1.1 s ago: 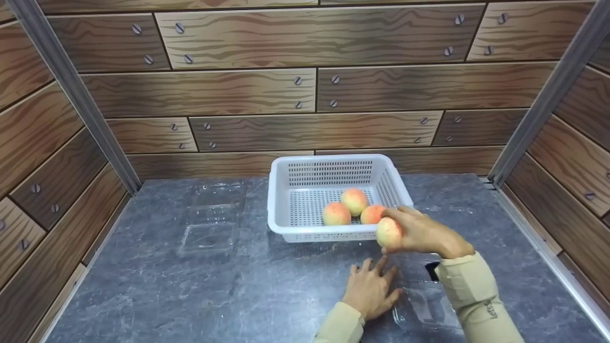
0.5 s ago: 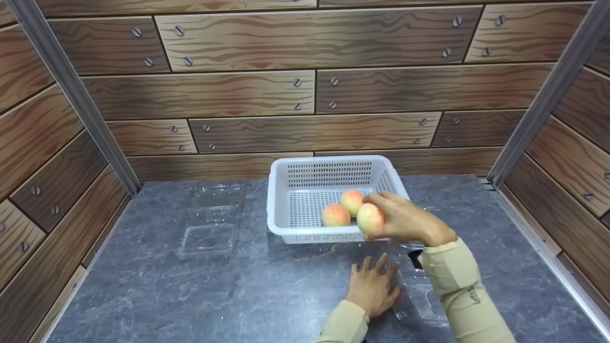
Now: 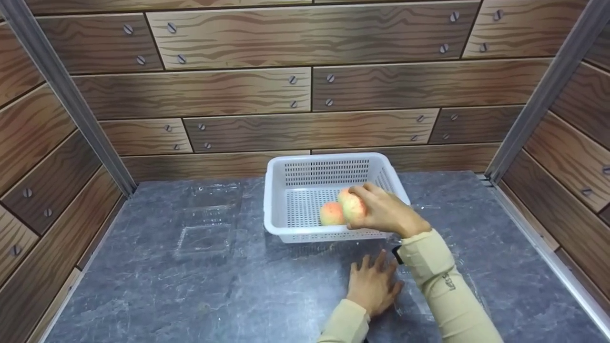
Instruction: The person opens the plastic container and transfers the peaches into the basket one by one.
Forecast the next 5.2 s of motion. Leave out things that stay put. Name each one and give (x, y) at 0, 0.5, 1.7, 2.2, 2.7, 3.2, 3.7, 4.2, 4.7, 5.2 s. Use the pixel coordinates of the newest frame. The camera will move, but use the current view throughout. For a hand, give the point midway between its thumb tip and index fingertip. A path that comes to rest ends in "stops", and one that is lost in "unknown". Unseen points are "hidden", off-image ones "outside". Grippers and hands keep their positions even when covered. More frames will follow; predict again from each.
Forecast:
yellow-red peach: (354, 207) (349, 204) (350, 214) (342, 219) stops
right hand: (356, 215) (352, 212) (354, 212) (355, 210) (351, 214) (353, 218) (391, 245) (407, 287) (400, 304) (403, 305)

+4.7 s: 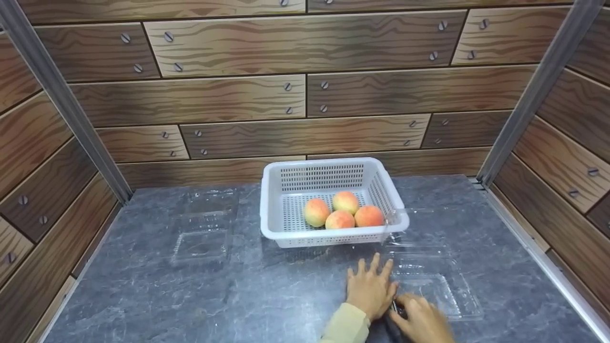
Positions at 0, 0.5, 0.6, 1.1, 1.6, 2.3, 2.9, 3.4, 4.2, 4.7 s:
clear plastic clamshell container: (425, 267) (426, 266) (426, 267) (426, 267) (427, 266) (430, 266) (441, 256) (445, 243) (444, 230) (444, 228)
left hand: (400, 271) (402, 270) (402, 270) (402, 271) (402, 270) (400, 270) (373, 275) (347, 274) (308, 278) (304, 280)
right hand: (396, 306) (399, 308) (399, 307) (398, 307) (397, 303) (399, 299) (417, 294) (429, 275) (433, 260) (433, 261)

